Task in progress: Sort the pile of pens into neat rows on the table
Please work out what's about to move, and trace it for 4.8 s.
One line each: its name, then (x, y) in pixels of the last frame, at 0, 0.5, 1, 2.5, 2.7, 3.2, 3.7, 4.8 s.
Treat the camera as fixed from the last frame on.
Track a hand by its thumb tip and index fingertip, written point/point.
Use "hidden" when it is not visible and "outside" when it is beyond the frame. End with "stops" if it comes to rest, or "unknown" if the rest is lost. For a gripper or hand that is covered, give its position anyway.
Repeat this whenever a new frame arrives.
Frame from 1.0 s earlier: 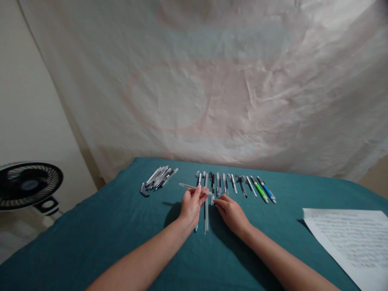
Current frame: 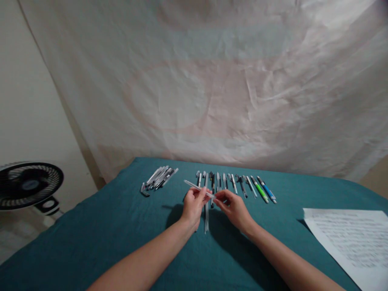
clear pen barrel: (199, 190) (200, 189) (186, 181) (222, 212) (223, 213) (220, 217) stops
thin ink refill: hidden (214, 200) (224, 208) (216, 221) stops
black pen with silver band: hidden hidden hidden hidden hidden hidden (167, 177) (185, 172)
left hand: (204, 189)/(204, 190) (204, 189)/(203, 189) (190, 180)/(190, 182) (227, 209)/(224, 210) (217, 197)/(218, 200) (176, 182)/(176, 177) (172, 183)/(171, 179) (186, 175)/(187, 172)
right hand: (217, 200)/(215, 198) (219, 203)/(217, 205) (232, 221)/(234, 226) (220, 195)/(221, 200) (220, 197)/(222, 203) (219, 205)/(219, 206) (218, 211)/(220, 215) (230, 185)/(231, 193)

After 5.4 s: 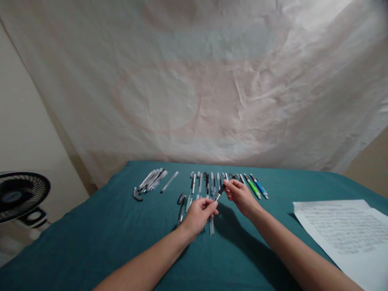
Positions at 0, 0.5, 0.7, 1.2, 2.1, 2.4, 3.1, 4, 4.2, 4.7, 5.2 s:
black pen with silver band: (216, 200) (215, 201) (216, 201) (216, 201) (216, 201) (217, 201) (229, 217) (227, 224) (227, 224) (223, 221) (213, 216)
left hand: (217, 202)/(219, 205) (215, 202)/(219, 205) (216, 202)/(219, 206) (215, 202)/(219, 206) (215, 202)/(218, 207) (218, 201)/(220, 208) (228, 217)/(234, 220) (228, 221)/(232, 225) (227, 220)/(232, 225) (228, 222)/(227, 224) (222, 217)/(225, 228)
right hand: (227, 182)/(228, 189) (227, 183)/(221, 183) (228, 181)/(223, 184) (228, 182)/(223, 182) (228, 186)/(224, 184) (227, 183)/(226, 188) (232, 183)/(228, 181) (221, 197)/(221, 198) (218, 203)/(218, 201) (221, 202)/(219, 201) (221, 203)/(221, 205)

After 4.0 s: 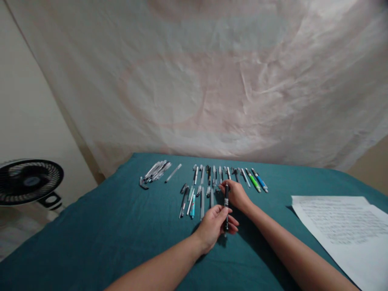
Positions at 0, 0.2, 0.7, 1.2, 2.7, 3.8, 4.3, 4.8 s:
black pen with silver band: (226, 210) (226, 210) (222, 208) (213, 203) (199, 193) (199, 192) (200, 195) (201, 196)
left hand: (227, 207)/(230, 212) (226, 207)/(230, 212) (227, 208)/(225, 211) (222, 204)/(224, 214) (210, 192)/(209, 194) (209, 192)/(209, 193) (211, 193)/(211, 195) (199, 188)/(205, 186)
right hand: (222, 187)/(221, 188) (218, 193)/(219, 192) (221, 193)/(219, 191) (221, 193)/(222, 195) (217, 191)/(220, 195) (218, 187)/(220, 192) (213, 196)/(210, 195) (218, 193)/(217, 192)

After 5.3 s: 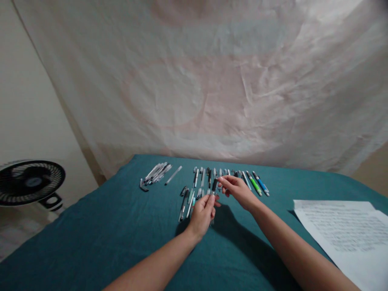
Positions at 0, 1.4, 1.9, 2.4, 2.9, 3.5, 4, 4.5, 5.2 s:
black pen with silver band: (212, 196) (209, 192) (218, 201) (226, 215) stops
clear pen: (173, 175) (173, 175) (173, 175) (173, 175) (174, 173) (185, 166) (224, 184) (224, 187) (215, 197)
left hand: (214, 197)/(220, 198) (209, 194)/(216, 195) (214, 197)/(220, 196) (205, 191)/(209, 191) (179, 175)/(180, 171) (187, 168)/(187, 166) (224, 186)/(225, 186) unknown
right hand: (222, 180)/(218, 183) (221, 189)/(224, 195) (220, 184)/(221, 192) (220, 197)/(224, 197) (223, 203)/(225, 204) (223, 205)/(223, 204) (230, 173)/(228, 180) (229, 175)/(228, 182) (225, 179)/(219, 184)

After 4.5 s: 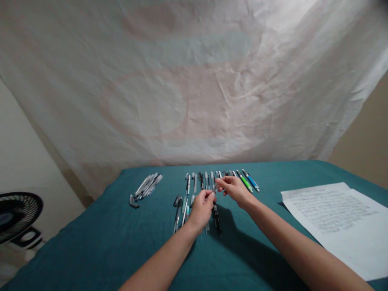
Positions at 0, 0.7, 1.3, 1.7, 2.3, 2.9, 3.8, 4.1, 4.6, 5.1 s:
clear pen: (212, 192) (204, 205) (204, 205) (204, 207) (201, 207) (200, 205) (201, 196) (192, 187) (195, 183) (192, 183)
short translucent pen tip section: hidden hidden hidden hidden hidden hidden hidden (204, 196) (211, 189) (209, 187)
right hand: (217, 180)/(217, 186) (212, 184)/(209, 190) (211, 185)/(207, 190) (212, 183)/(207, 188) (218, 193)/(220, 195) (220, 201)/(217, 194) (211, 187)/(208, 196) (207, 194)/(205, 206) (212, 185)/(212, 196) (210, 187)/(211, 191)

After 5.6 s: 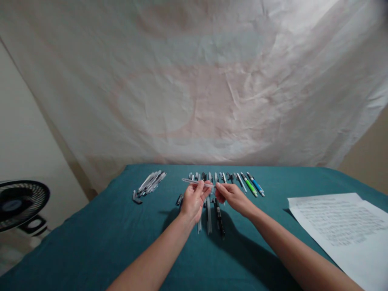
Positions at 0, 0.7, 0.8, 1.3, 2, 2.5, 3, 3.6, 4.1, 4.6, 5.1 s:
short translucent pen tip section: (215, 187) (215, 188) (215, 188) (215, 189) (215, 189) (215, 189) (216, 189) (222, 199) stops
right hand: (217, 185)/(216, 197) (217, 187)/(215, 195) (218, 186)/(216, 196) (216, 189)/(215, 195) (215, 191)/(214, 194) (216, 190)/(214, 192) (216, 191)/(215, 189) (224, 203)/(224, 202) (225, 203)/(225, 202) (231, 201)/(229, 201) (227, 202)/(226, 203)

